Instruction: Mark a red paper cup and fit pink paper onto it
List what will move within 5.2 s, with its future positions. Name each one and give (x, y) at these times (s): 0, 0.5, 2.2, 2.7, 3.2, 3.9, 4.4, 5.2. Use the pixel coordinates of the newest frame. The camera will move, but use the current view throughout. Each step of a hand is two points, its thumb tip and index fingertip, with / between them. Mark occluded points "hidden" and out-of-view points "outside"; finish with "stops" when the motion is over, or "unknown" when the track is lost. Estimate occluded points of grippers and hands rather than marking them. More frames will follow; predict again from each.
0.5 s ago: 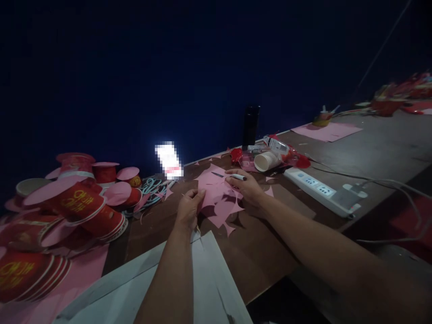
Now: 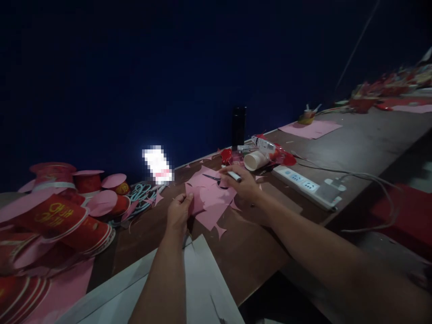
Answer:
white marker pen: (232, 175) (272, 220) hidden (248, 185) (248, 178) (194, 186) (193, 188) (189, 190)
left hand: (193, 193)/(193, 195) (195, 196)/(195, 191) (172, 197)/(161, 191) (198, 204)/(203, 199) (191, 203)/(194, 197) (138, 199)/(127, 195) (140, 199)/(131, 187) unknown
right hand: (224, 176)/(221, 173) (270, 232)/(256, 225) (227, 181)/(222, 178) (248, 193)/(248, 187) (247, 187)/(245, 186) (193, 191)/(191, 194) (192, 193)/(188, 196) (189, 194)/(190, 199)

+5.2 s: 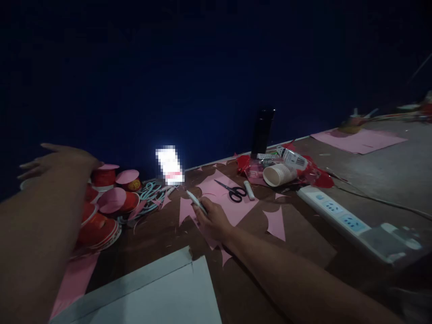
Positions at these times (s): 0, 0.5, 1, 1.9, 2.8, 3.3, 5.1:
white marker pen: (196, 202) (199, 199) (207, 186) (216, 190) (236, 179) (224, 185) (224, 186)
red paper cup with pink disc: hidden hidden hidden (178, 191) (215, 216) (178, 196) (186, 201)
right hand: (195, 207)/(196, 211) (197, 203)/(195, 206) (211, 198)/(206, 182) (217, 190)/(214, 185) (234, 179)/(236, 176) (222, 187)/(224, 183) (220, 188)/(223, 186)

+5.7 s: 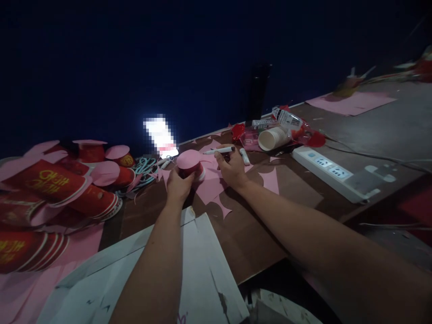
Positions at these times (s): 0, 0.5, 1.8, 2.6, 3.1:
white marker pen: (220, 150) (222, 151) (202, 178) (202, 179) hidden
right hand: (217, 152)/(218, 150) (218, 151)/(221, 153) (200, 182)/(194, 177) (201, 182)/(195, 177) unknown

